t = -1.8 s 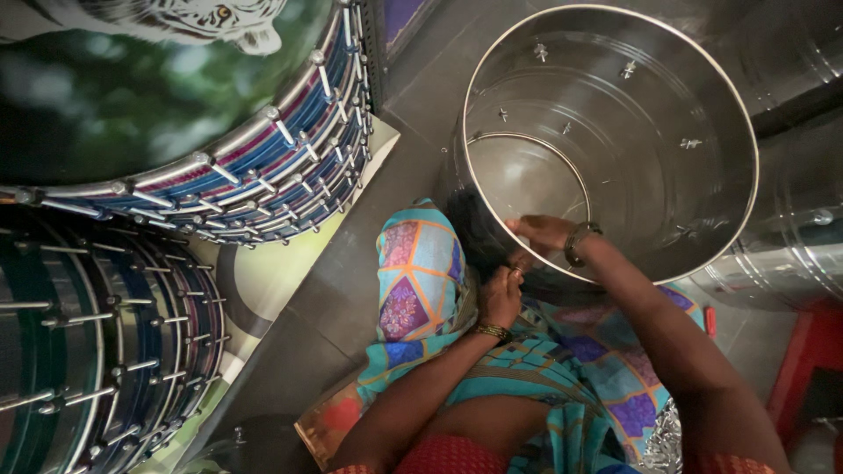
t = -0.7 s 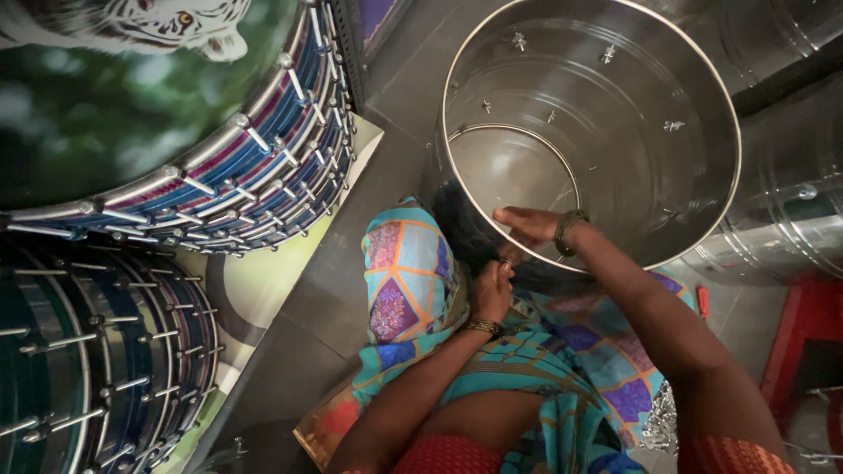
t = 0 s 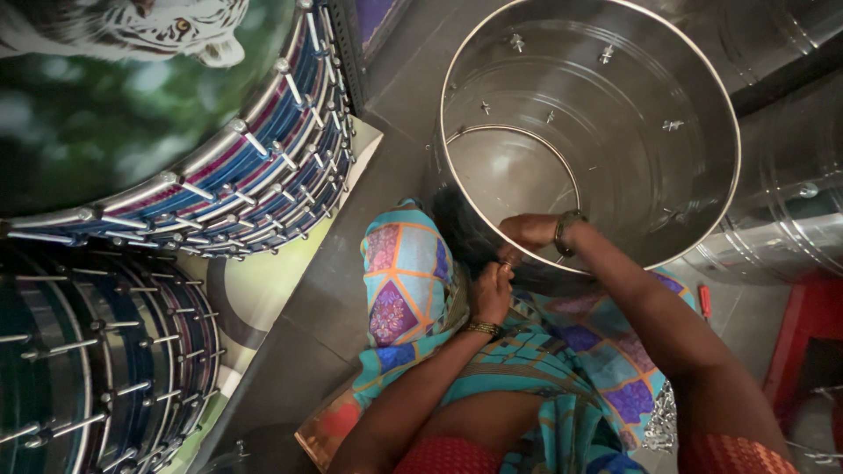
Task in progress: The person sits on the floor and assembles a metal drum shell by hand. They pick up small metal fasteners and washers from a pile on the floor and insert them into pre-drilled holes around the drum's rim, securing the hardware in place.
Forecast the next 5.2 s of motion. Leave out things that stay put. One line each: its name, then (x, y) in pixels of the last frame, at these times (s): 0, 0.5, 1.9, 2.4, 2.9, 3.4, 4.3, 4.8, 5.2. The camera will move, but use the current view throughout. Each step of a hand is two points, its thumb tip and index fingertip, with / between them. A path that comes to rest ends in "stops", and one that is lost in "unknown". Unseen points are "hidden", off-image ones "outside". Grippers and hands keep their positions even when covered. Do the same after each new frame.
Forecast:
open steel drum shell: (580, 142) (577, 142) (575, 153) (574, 153) (571, 153) (570, 153) (554, 161) (543, 151) (541, 152)
steel eye bolt: (504, 265) (503, 264) (502, 267) (503, 268) (501, 268) (499, 267) (490, 272) (458, 221) (458, 221)
left hand: (505, 265)/(508, 276) (503, 265)/(506, 276) (501, 270)/(504, 280) (501, 269)/(505, 278) (500, 268)/(503, 279) (499, 269)/(501, 278) (483, 268)/(486, 274) (490, 261)/(484, 241) (503, 269)/(500, 253)
right hand: (497, 237)/(497, 243) (510, 263)/(503, 256) (505, 266)/(498, 257) (505, 269)/(507, 263) (502, 267)/(497, 260) (501, 266)/(496, 259) (612, 269)/(614, 238) (572, 255)/(595, 249) (504, 233)/(525, 235)

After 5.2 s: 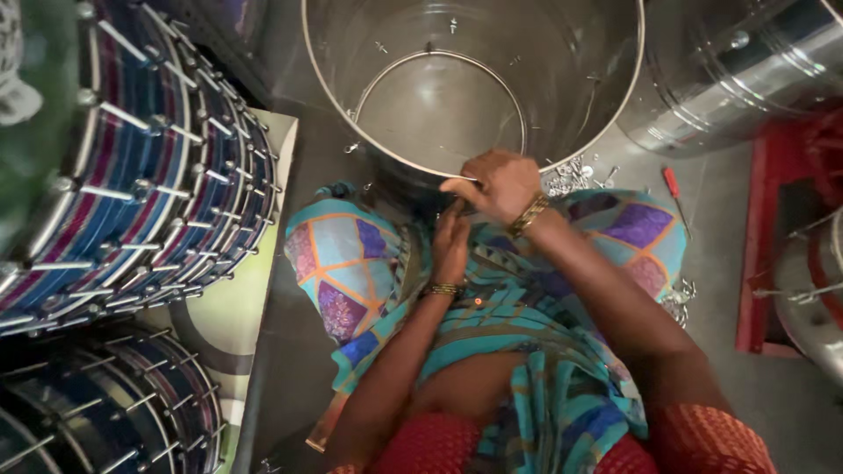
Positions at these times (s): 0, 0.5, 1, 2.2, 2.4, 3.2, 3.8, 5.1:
open steel drum shell: (470, 72) (439, 62) (436, 57) (474, 76) stops
flat metal washer: hidden hidden (562, 233) (562, 233) (562, 233) hidden hidden (547, 247)
left hand: (466, 216)/(461, 199) (459, 212)/(446, 192) (470, 230)/(441, 196) (424, 263)/(414, 248) (426, 259)/(414, 244) (429, 256)/(417, 243) (431, 252)/(419, 237) (484, 245)/(482, 218)
right hand: (444, 188)/(469, 179) (597, 180)/(599, 162) (648, 273)/(643, 276) (582, 224)/(597, 220) (584, 213)/(591, 213) (602, 189)/(611, 190) (611, 151)/(609, 145) (571, 209)/(553, 199)

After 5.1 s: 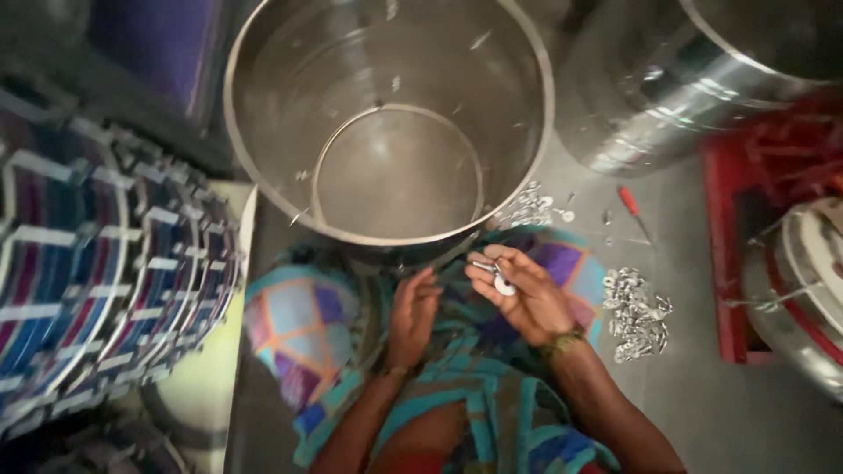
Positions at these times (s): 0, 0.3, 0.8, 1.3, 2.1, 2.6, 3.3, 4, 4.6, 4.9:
steel eye bolt: (485, 267) (443, 286) (408, 295) (409, 295) (430, 295) (430, 293) (423, 279) (415, 251) (408, 246) (411, 243)
flat metal washer: (504, 286) (459, 302) (448, 294) (451, 288) (438, 295) hidden hidden hidden hidden (434, 296)
left hand: (432, 300)/(428, 272) (433, 299)/(427, 277) (401, 296)/(400, 290) (410, 299)/(415, 283) (425, 303)/(427, 290) (424, 301)/(421, 290) (416, 291)/(411, 285) (410, 260)/(404, 260) (405, 256)/(401, 256) (409, 248)/(406, 249)
right hand: (507, 261)/(490, 251) (460, 276)/(454, 269) (459, 298)/(450, 276) (455, 286)/(444, 282) (447, 292)/(437, 279) (443, 291)/(435, 276) (444, 298)/(435, 279) (451, 297)/(441, 287) (448, 299)/(438, 297) (443, 286)/(444, 289)

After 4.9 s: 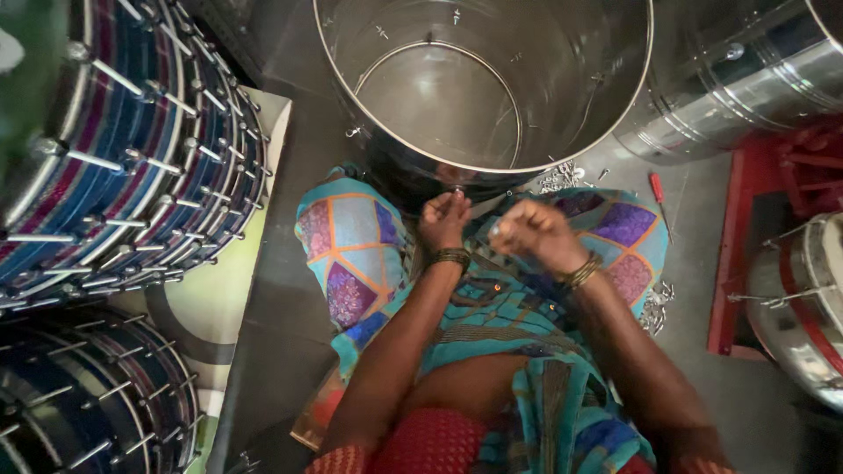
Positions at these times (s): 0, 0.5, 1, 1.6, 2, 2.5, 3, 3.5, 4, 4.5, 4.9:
open steel drum shell: (477, 76) (477, 76) (477, 76) (477, 76) (477, 76) (477, 76) (477, 76) (477, 76) (477, 76) (490, 56) (484, 53)
steel eye bolt: (458, 191) (466, 192) (471, 202) (470, 199) stops
flat metal washer: (495, 230) (477, 123) hidden hidden hidden hidden hidden hidden hidden hidden hidden
left hand: (457, 195)/(452, 197) (465, 199)/(465, 197) (475, 206)/(476, 207) (475, 204)/(479, 209) (475, 199)/(479, 207) stops
right hand: (504, 224)/(503, 229) (484, 122)/(472, 118) (479, 170)/(472, 166) (474, 190)/(468, 183) (465, 186)/(467, 186) (462, 188)/(466, 188) (464, 189)/(463, 191) (463, 189)/(465, 185) (473, 192)/(469, 185) (443, 160)/(467, 184) (441, 151)/(461, 179)

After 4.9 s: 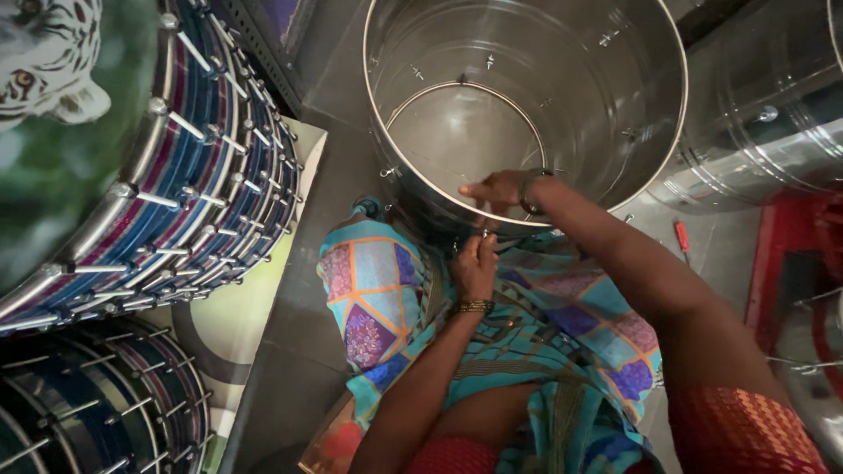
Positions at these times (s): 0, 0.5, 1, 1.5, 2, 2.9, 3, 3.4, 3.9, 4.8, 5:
right hand: (461, 190)/(477, 217) (459, 188)/(479, 212) (460, 182)/(479, 201) (460, 183)/(477, 216) (460, 188)/(477, 219) (483, 231)/(489, 226) (484, 233)/(483, 229) (492, 232)/(477, 227) (493, 231)/(481, 224) (488, 230)/(479, 226) (488, 235)/(483, 230)

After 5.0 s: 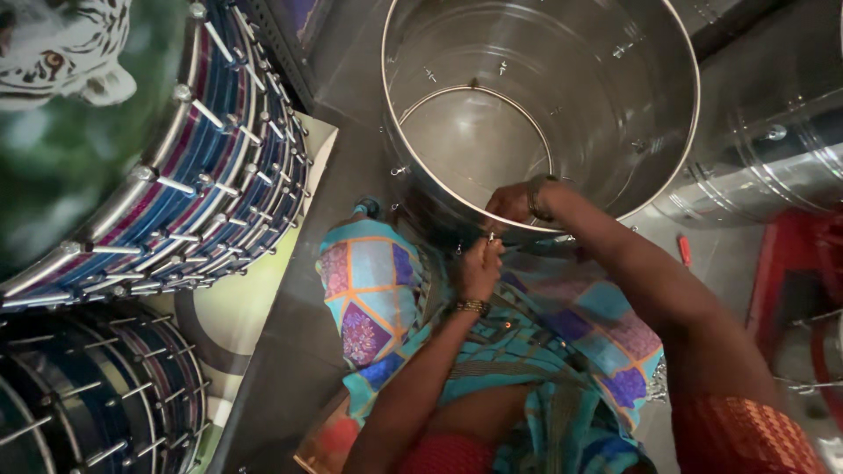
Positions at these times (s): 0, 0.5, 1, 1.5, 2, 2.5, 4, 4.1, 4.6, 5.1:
open steel drum shell: (533, 109) (533, 106) (533, 110) (551, 108) (554, 107) (554, 126) (458, 89) stops
flat metal washer: hidden hidden hidden hidden hidden hidden (579, 270) (579, 270) (579, 270) (559, 261)
left hand: (495, 241)/(499, 250) (493, 243)/(501, 246) (499, 248)/(499, 238) (501, 259)/(498, 263) (498, 264)/(494, 267) (502, 270)/(495, 267) (475, 298)/(471, 297) (471, 299)/(467, 299) (463, 306)/(458, 306) (461, 305)/(455, 306)
right hand: (495, 235)/(490, 230) (451, 153)/(467, 167) (391, 146)/(410, 141) (545, 183)/(564, 187) (426, 134)/(450, 119) (488, 198)/(517, 199) (581, 307)/(577, 314) (573, 312)/(570, 316) (577, 258)/(581, 255) (571, 255)/(579, 256)

